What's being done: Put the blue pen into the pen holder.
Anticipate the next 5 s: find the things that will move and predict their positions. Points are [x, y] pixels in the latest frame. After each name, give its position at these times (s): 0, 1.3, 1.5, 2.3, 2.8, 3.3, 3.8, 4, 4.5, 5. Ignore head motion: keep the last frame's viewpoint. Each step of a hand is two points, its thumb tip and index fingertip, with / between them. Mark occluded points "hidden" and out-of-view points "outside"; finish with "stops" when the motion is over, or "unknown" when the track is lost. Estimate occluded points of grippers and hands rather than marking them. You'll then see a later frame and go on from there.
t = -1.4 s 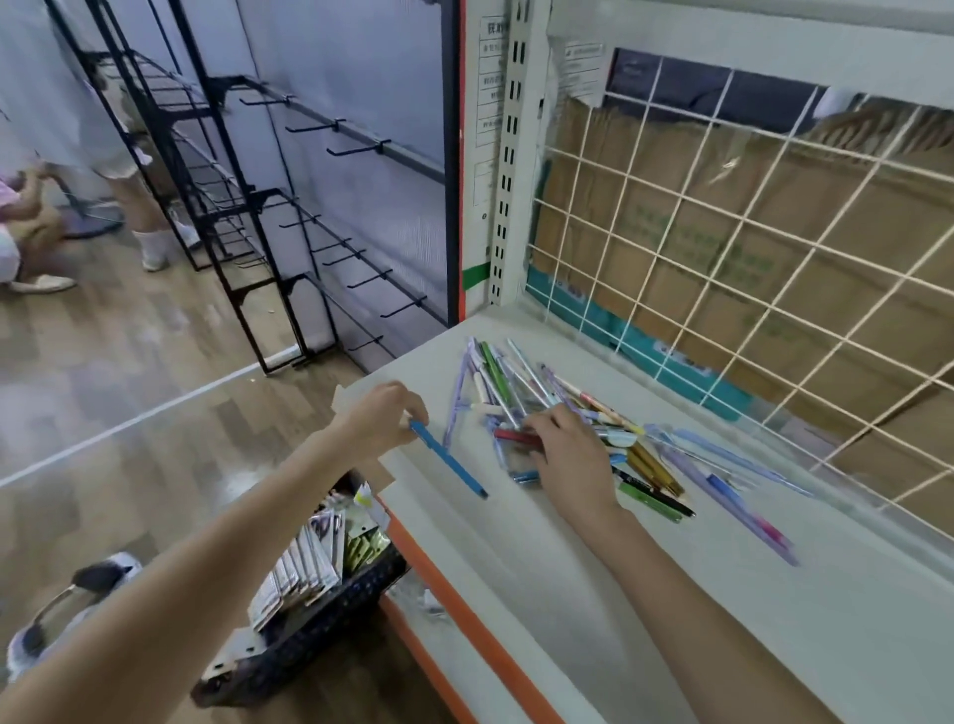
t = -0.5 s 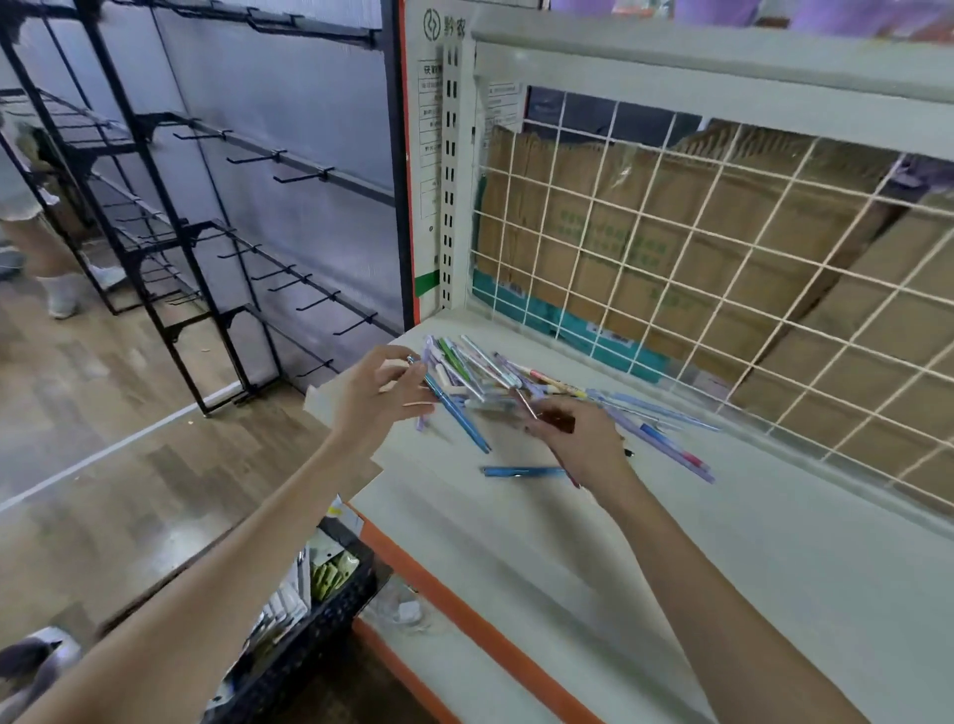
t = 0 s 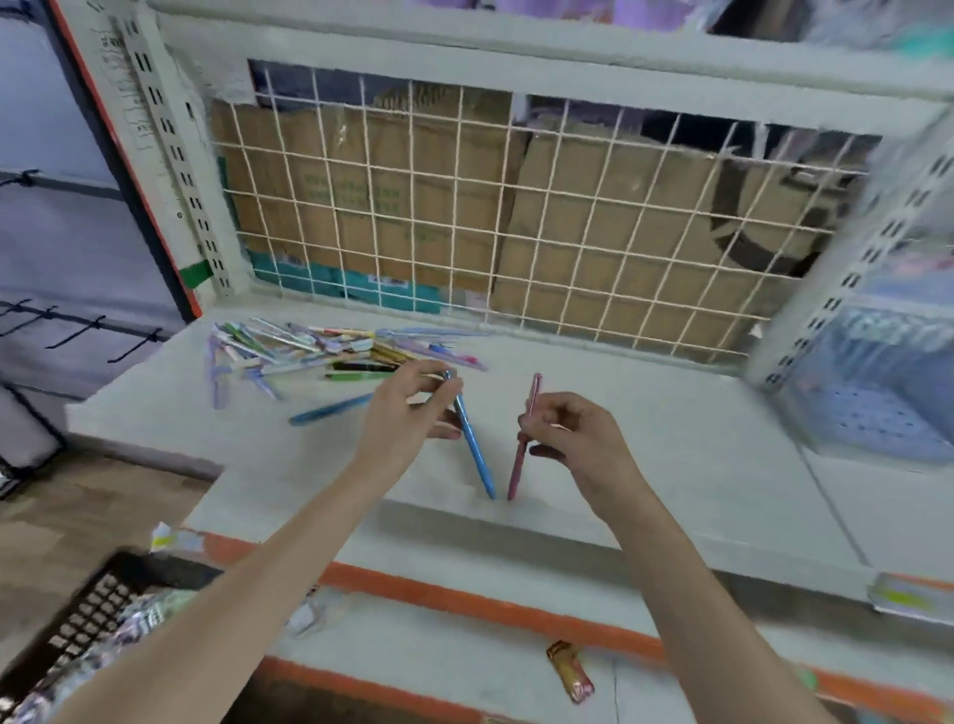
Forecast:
blue pen: [471, 439] outside outside outside outside outside outside stops
pink pen: [523, 437] outside outside outside outside outside outside stops
left hand: [459, 383]/[455, 377] outside outside outside outside outside outside outside outside outside
right hand: [520, 426]/[524, 411] outside outside outside outside outside outside stops

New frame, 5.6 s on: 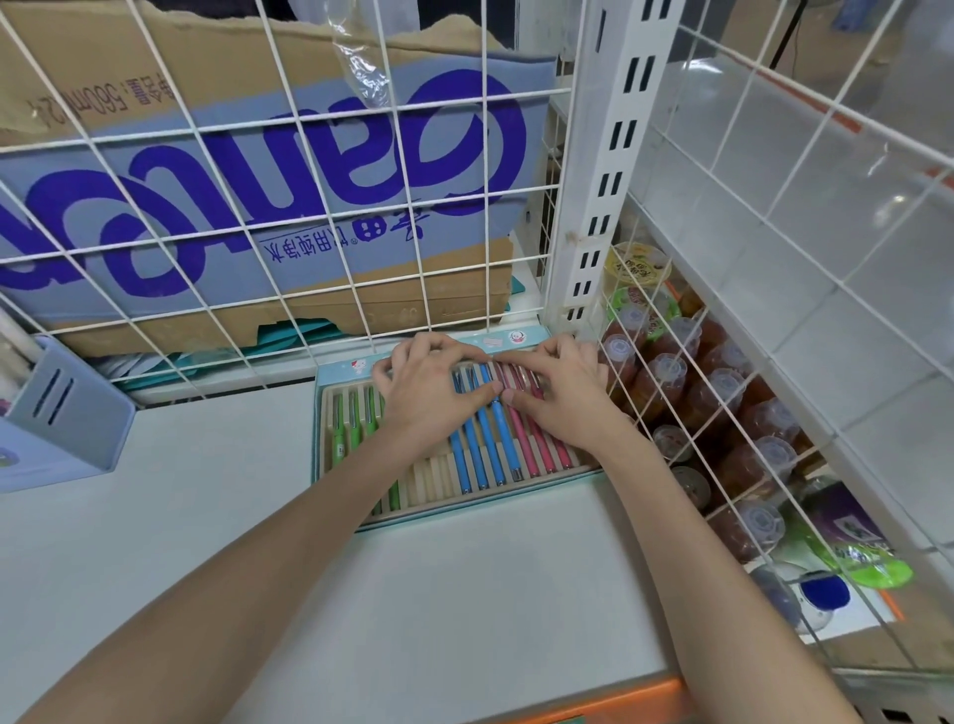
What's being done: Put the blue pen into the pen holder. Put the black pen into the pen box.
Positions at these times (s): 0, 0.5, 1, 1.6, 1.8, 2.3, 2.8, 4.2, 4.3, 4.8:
left hand: [500, 375]/[487, 351] [499, 377]/[487, 351] [501, 381]/[487, 357] [498, 382]/[486, 357] [497, 382]/[483, 350] [160, 497]/[162, 457] outside unknown
right hand: [499, 382]/[493, 344] [498, 385]/[492, 344] [497, 387]/[492, 349] [502, 386]/[494, 347] [501, 387]/[495, 348] [387, 394]/[372, 355] outside outside outside outside

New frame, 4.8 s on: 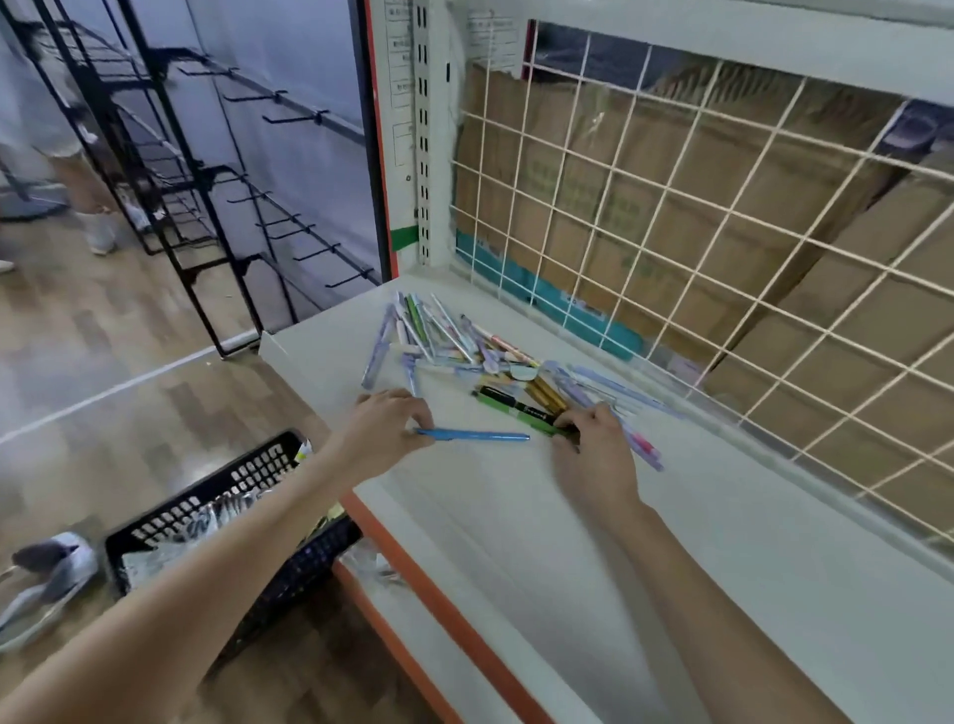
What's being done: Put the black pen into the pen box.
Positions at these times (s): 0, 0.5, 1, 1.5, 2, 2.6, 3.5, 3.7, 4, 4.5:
blue pen: [471, 436] [474, 394] [548, 427] [842, 641] outside hidden hidden hidden hidden hidden
green pen: [523, 417] [534, 418] [621, 458] outside hidden hidden hidden hidden hidden hidden
left hand: [432, 429]/[428, 422] [453, 370]/[450, 361] [549, 379]/[544, 365] [919, 609]/[947, 591] unknown
right hand: [563, 436]/[554, 420] [575, 434]/[568, 419] [682, 458]/[687, 443] outside unknown

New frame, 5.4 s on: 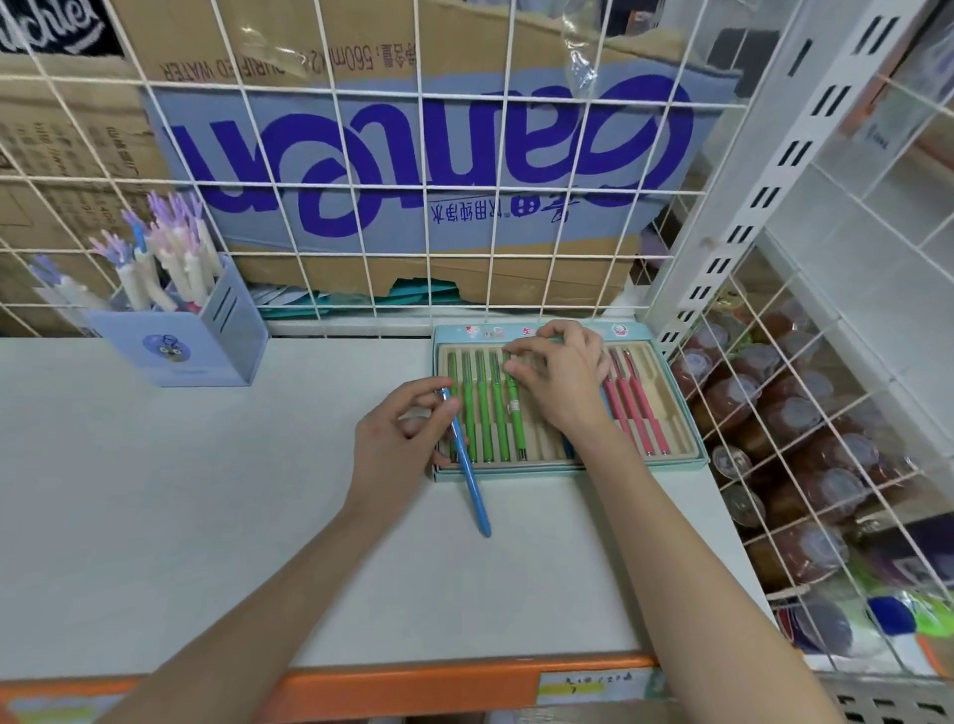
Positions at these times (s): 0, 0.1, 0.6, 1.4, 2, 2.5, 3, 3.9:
blue pen: [467, 463] [466, 463] [463, 464] [466, 469] [490, 459] [550, 432] [554, 399] [547, 411]
left hand: [453, 403]/[457, 384] [453, 402]/[457, 382] [454, 403]/[456, 384] [455, 405]/[457, 385] [481, 388]/[480, 368] [534, 366]/[524, 324] [543, 473]/[536, 406] [540, 464]/[541, 428]
right hand: [504, 358]/[506, 345] [504, 358]/[506, 344] [509, 411]/[514, 343] [515, 437]/[508, 391] [485, 465]/[494, 414] [533, 420]/[545, 378] [538, 390]/[558, 323] [549, 370]/[532, 347]

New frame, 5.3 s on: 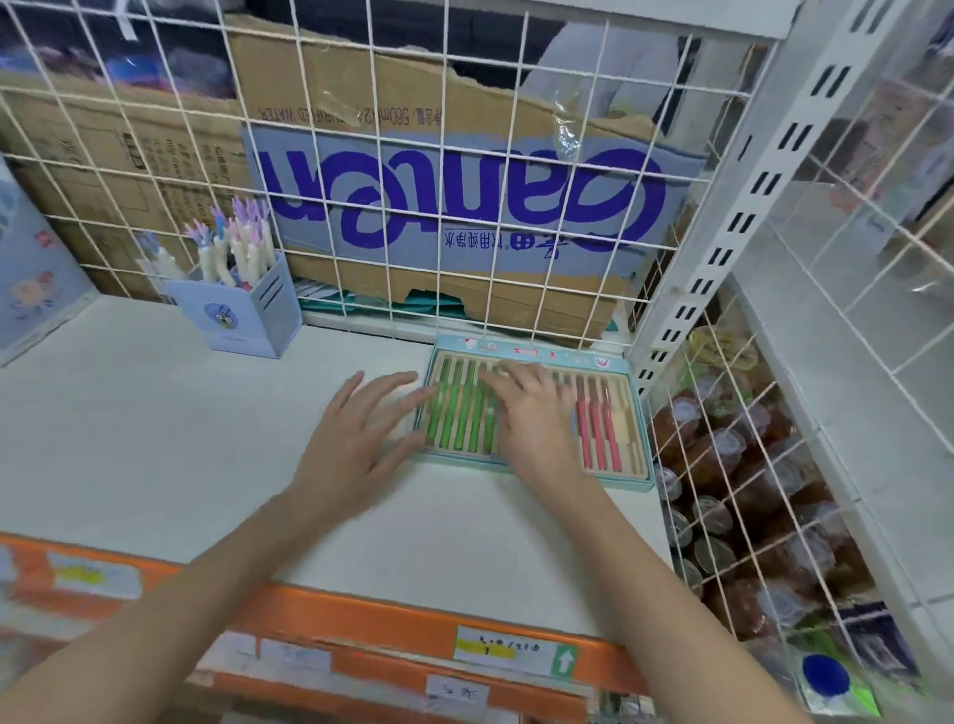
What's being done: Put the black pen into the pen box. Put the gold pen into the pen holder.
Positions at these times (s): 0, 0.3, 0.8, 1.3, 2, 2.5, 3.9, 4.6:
left hand: [421, 424]/[430, 387] [219, 413]/[228, 383] outside outside outside outside outside outside
right hand: [510, 409]/[481, 370] [301, 436]/[289, 380] outside outside outside outside outside outside

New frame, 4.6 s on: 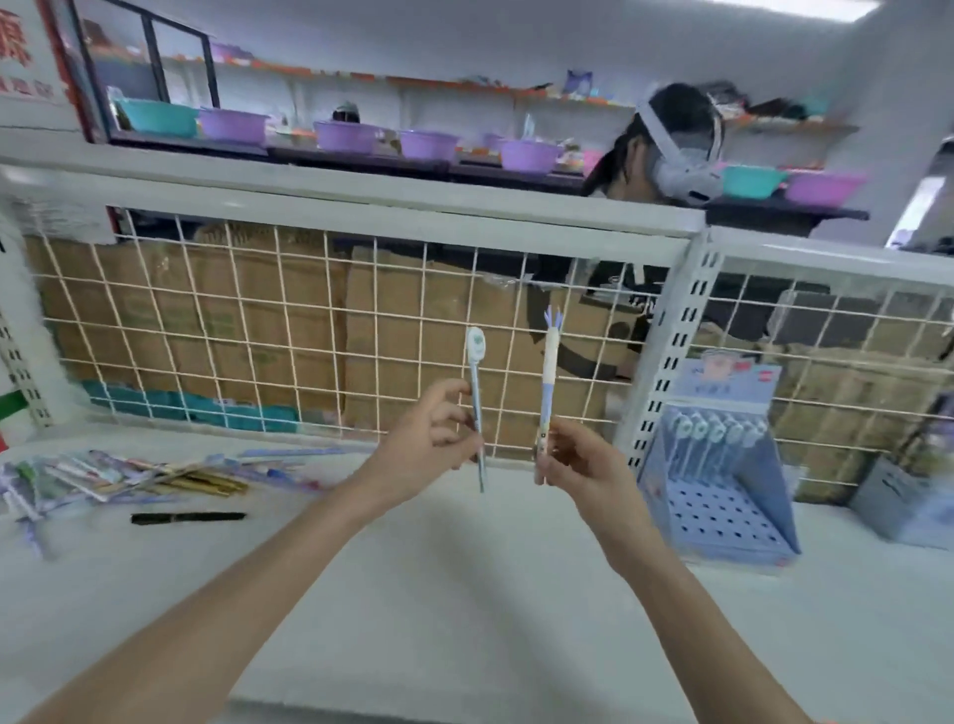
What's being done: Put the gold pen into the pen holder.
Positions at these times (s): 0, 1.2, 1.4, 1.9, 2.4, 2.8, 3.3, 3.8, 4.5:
pale blue pen with round topper: [479, 408] [829, 497] [843, 490] [821, 454] [797, 448] [797, 447] [763, 447] [767, 452] [758, 451]
white pen with blue grip and blue ears: [547, 396] outside [953, 518] [887, 485] [858, 473] [855, 466] [856, 469] [850, 473] [913, 508]
left hand: [482, 440]/[478, 393] [805, 497]/[800, 494] [818, 484]/[778, 420] [785, 441]/[788, 396] [771, 431]/[775, 400] [775, 429]/[784, 401] [755, 448]/[768, 417] [761, 441]/[756, 423] [933, 487]/[924, 474]
right hand: [534, 460]/[532, 434] [919, 568]/[916, 553] [919, 545]/[919, 531] [864, 519]/[860, 504] [839, 503]/[834, 488] [835, 493]/[830, 478] [834, 498]/[830, 482] [831, 501]/[827, 489] [901, 543]/[889, 522]

